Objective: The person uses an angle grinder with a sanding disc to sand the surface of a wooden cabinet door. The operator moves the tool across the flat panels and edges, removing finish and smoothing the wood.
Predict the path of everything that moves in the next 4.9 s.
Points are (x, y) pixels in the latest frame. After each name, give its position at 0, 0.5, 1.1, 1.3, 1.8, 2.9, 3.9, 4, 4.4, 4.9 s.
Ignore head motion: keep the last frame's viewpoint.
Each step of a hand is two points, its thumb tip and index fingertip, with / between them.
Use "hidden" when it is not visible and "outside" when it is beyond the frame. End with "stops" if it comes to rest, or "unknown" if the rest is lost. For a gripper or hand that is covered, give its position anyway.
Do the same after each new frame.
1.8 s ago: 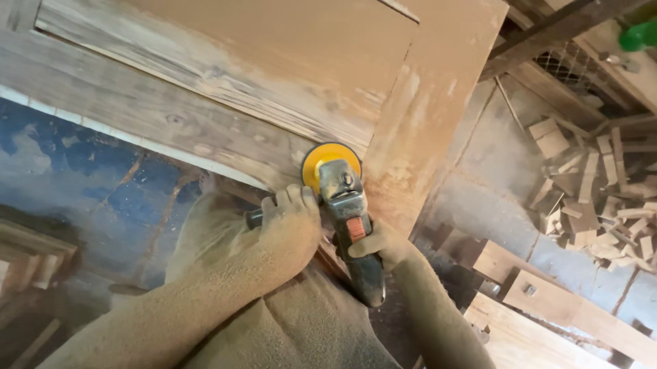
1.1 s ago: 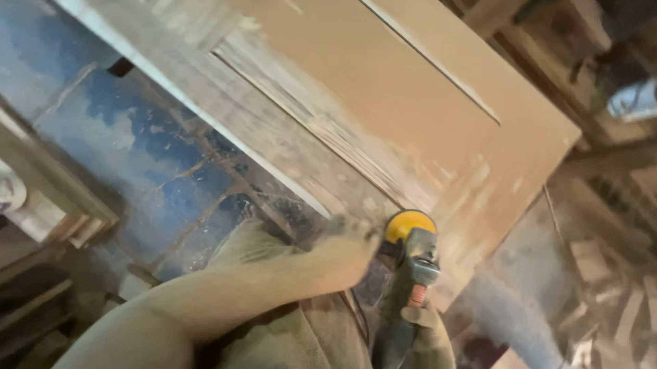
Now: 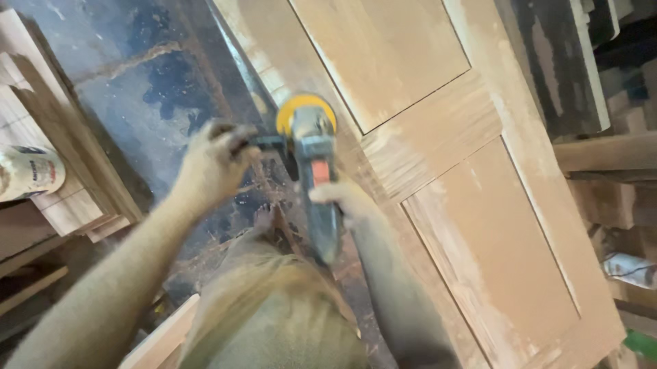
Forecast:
angle grinder with yellow sanding disc: (317, 162) (322, 158) (346, 211) (351, 223) (370, 247) (379, 287) (419, 357) (423, 345) (424, 270) (413, 235)
left hand: (253, 155)/(253, 136) (259, 147)/(260, 129) (290, 199)/(293, 179) (296, 209)/(299, 190) (318, 230)/(321, 211) (335, 261)/(342, 242) (404, 319)/(410, 311) (418, 306)/(423, 297) (436, 230)/(433, 225) (426, 197)/(424, 187)
right hand: (318, 197)/(303, 181) (323, 191)/(307, 185) (345, 245)/(331, 225) (350, 257)/(335, 236) (365, 282)/(351, 254) (365, 320)/(361, 282) outside/(394, 340) (402, 365)/(401, 326) (400, 281)/(405, 271) (390, 251)/(398, 232)

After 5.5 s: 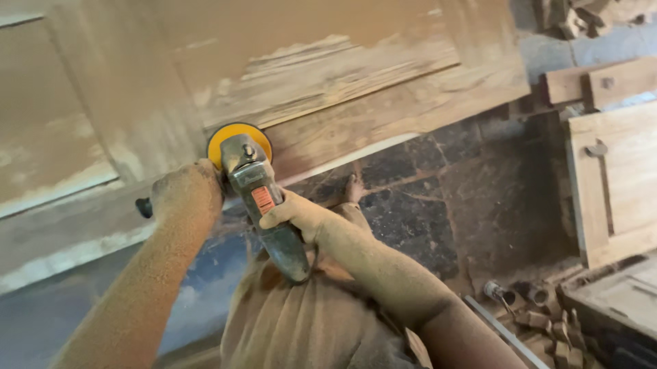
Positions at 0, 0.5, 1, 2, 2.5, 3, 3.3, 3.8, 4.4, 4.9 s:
angle grinder with yellow sanding disc: (257, 187) (202, 214) (274, 198) (305, 210) (336, 203) (411, 177) (470, 167) (475, 164) (428, 166) (371, 199)
left hand: (209, 176)/(206, 178) (161, 221)/(150, 219) (233, 208)/(223, 206) (261, 222)/(257, 223) (293, 213)/(288, 210) (364, 177)/(358, 171) (428, 150)/(423, 146) (453, 126)/(445, 126) (396, 136)/(390, 133) (345, 164)/(335, 161)
right hand: (266, 222)/(254, 203) (213, 244)/(199, 219) (294, 229)/(274, 208) (321, 240)/(298, 216) (356, 234)/(326, 214) (428, 207)/(395, 189) (479, 197)/(450, 183) (480, 188)/(456, 163) (436, 186)/(448, 158) (377, 227)/(393, 199)

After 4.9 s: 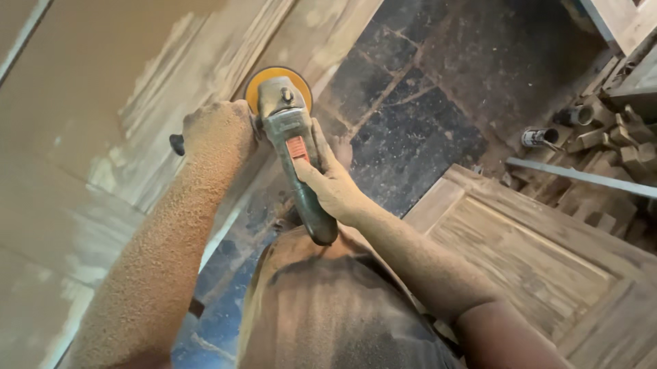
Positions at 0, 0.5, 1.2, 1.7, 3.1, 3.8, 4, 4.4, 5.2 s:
angle grinder with yellow sanding disc: (292, 137) (257, 188) (227, 211) (196, 242) (130, 339) outside outside outside (136, 298)
left hand: (247, 122)/(240, 123) (214, 174)/(209, 173) (184, 210)/(183, 205) (163, 247)/(156, 246) (114, 365)/(113, 360) outside outside outside (130, 329)/(129, 328)
right hand: (299, 163)/(315, 123) (264, 225)/(286, 176) (233, 242)/(245, 194) (206, 275)/(211, 223) outside/(127, 315) outside outside outside/(97, 354) (176, 325)/(186, 283)

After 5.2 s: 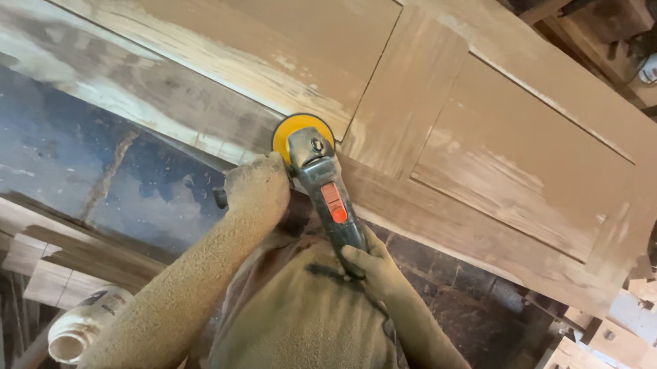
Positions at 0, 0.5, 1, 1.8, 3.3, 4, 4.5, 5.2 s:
angle grinder with yellow sanding disc: (324, 184) (344, 201) (363, 216) (390, 233) (233, 148) (186, 111) (233, 151) (303, 172)
left hand: (277, 176)/(271, 170) (300, 190)/(295, 185) (320, 205)/(315, 196) (351, 214)/(348, 209) (180, 155)/(178, 152) (140, 110)/(137, 110) (198, 145)/(184, 148) (256, 164)/(253, 161)
right hand: (345, 248)/(341, 220) (363, 266)/(357, 236) (378, 283)/(373, 251) (395, 303)/(394, 271) (267, 206)/(264, 186) (209, 174)/(214, 158) (263, 214)/(263, 202) (325, 232)/(320, 219)

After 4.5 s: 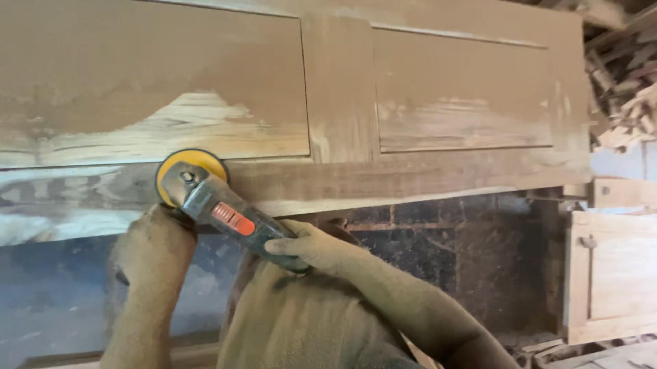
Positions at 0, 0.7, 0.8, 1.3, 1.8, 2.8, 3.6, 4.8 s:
angle grinder with yellow sanding disc: (216, 205) (285, 193) (289, 195) (316, 191) (309, 204) (243, 199) (286, 223) (308, 235)
left hand: (182, 214)/(172, 223) (241, 206)/(237, 204) (245, 205)/(240, 203) (274, 197)/(269, 193) (264, 216)/(260, 213) (200, 228)/(200, 227) (242, 246)/(237, 242) (263, 249)/(259, 244)
right hand: (269, 245)/(263, 235) (329, 234)/(320, 225) (332, 234)/(322, 226) (355, 235)/(344, 226) (350, 243)/(337, 231) (301, 220)/(286, 204) (330, 258)/(320, 249) (350, 279)/(337, 261)

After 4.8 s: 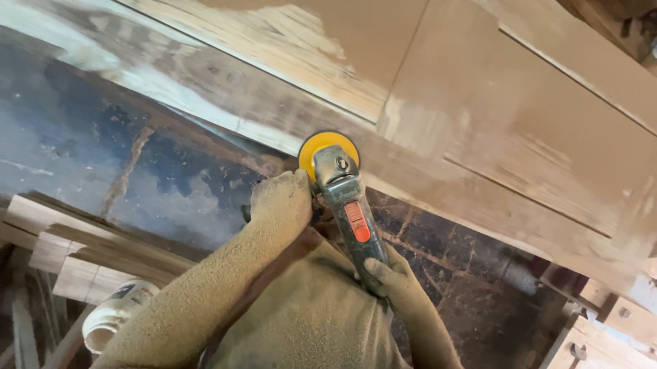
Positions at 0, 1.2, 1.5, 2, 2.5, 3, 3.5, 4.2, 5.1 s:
angle grinder with yellow sanding disc: (348, 202) (394, 223) (408, 232) (424, 248) (408, 223) (327, 189) (443, 222) (529, 260) (482, 236)
left hand: (301, 193)/(298, 187) (355, 207)/(351, 199) (369, 213)/(368, 208) (394, 223)/(392, 221) (384, 195)/(382, 190) (308, 174)/(300, 168) (439, 188)/(431, 184) (537, 228)/(531, 223) (479, 204)/(474, 199)
right hand: (371, 261)/(360, 240) (402, 282)/(391, 267) (413, 295)/(401, 276) (418, 308)/(406, 292) (393, 278)/(383, 263) (343, 255)/(333, 238) (421, 272)/(405, 255) (504, 293)/(478, 279) (461, 279)/(441, 263)

